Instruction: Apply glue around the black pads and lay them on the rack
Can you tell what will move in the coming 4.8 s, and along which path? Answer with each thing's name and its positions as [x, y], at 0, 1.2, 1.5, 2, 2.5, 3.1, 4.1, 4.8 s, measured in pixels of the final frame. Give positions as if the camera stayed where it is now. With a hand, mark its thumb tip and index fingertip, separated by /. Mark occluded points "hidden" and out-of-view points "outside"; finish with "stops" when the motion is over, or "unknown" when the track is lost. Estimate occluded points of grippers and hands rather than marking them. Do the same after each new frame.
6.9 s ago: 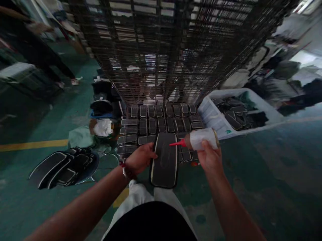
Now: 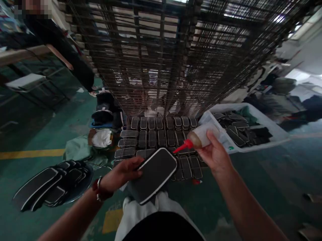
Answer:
glue bottle with red nozzle: [201, 137] [184, 143] [187, 151] [183, 152] [191, 158] [192, 147] [194, 151] [183, 166]
black pad with white trim: [152, 175] [124, 184] [122, 182] [121, 201] [123, 189] [129, 187] [134, 181] [131, 180]
left hand: [144, 174]/[149, 166] [110, 179]/[119, 170] [108, 178]/[116, 170] [106, 194]/[117, 184] [107, 186]/[115, 175] [115, 182]/[121, 173] [125, 174]/[129, 163] [129, 165]/[129, 158]
right hand: [207, 131]/[206, 129] [189, 137]/[188, 135] [192, 146]/[190, 141] [189, 148]/[188, 145] [197, 153]/[196, 148] [196, 142]/[197, 140] [199, 146]/[199, 144] [186, 165]/[191, 150]

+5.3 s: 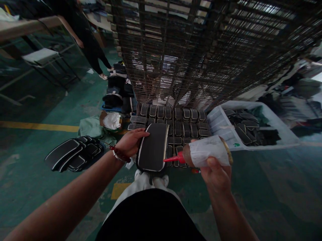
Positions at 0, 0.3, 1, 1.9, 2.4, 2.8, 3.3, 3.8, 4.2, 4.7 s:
glue bottle with red nozzle: [205, 153] [208, 149] [202, 147] [185, 149] [185, 151] [174, 150] [182, 148] [179, 147] [214, 128] [209, 131]
black pad with white trim: [153, 147] [154, 141] [157, 135] [152, 133] [152, 125] [156, 130] [161, 135] [156, 134] [155, 140] [155, 142]
left hand: [150, 135]/[150, 132] [145, 133]/[150, 129] [145, 134]/[148, 129] [140, 133]/[141, 128] [149, 132]/[146, 131] unknown
right hand: [208, 156]/[210, 138] [212, 152]/[219, 136] [205, 149]/[213, 137] [192, 145]/[189, 141] [193, 147]/[185, 143] [180, 146]/[175, 142] [188, 142]/[180, 138] [185, 140]/[180, 136] [222, 123]/[220, 118] [216, 126]/[216, 124]

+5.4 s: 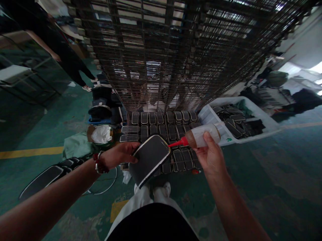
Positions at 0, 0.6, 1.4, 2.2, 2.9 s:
glue bottle with red nozzle: [201, 137] [202, 142] [195, 152] [190, 166] [183, 149]
black pad with white trim: [149, 160] [150, 162] [147, 166] [145, 162] [146, 155]
left hand: [139, 163]/[147, 154] [143, 163]/[150, 151] [144, 160]/[150, 151] [143, 151]/[146, 147] [141, 148]/[142, 143]
right hand: [206, 132]/[206, 130] [207, 136]/[206, 134] [200, 149]/[200, 143] [192, 171]/[196, 152] [187, 144]/[186, 143]

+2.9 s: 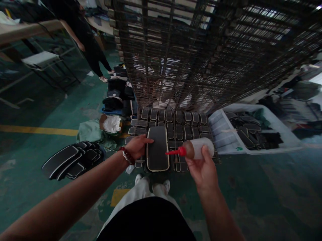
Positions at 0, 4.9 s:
black pad with white trim: [157, 149] [174, 128]
left hand: [154, 142]/[155, 137] [171, 127]/[171, 126]

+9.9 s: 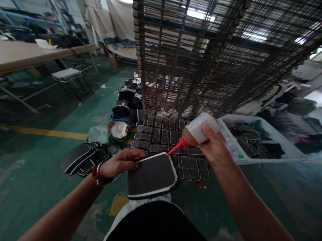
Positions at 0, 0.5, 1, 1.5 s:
glue bottle with red nozzle: [199, 130] [201, 138] [205, 143] [197, 136]
black pad with white trim: [151, 175] [150, 174] [149, 165] [151, 175]
left hand: [140, 169]/[147, 165] [137, 167]/[143, 163] [137, 160]/[142, 156] [140, 169]/[147, 165]
right hand: [203, 125]/[202, 123] [205, 132]/[203, 132] [210, 138]/[207, 138] [202, 131]/[201, 130]

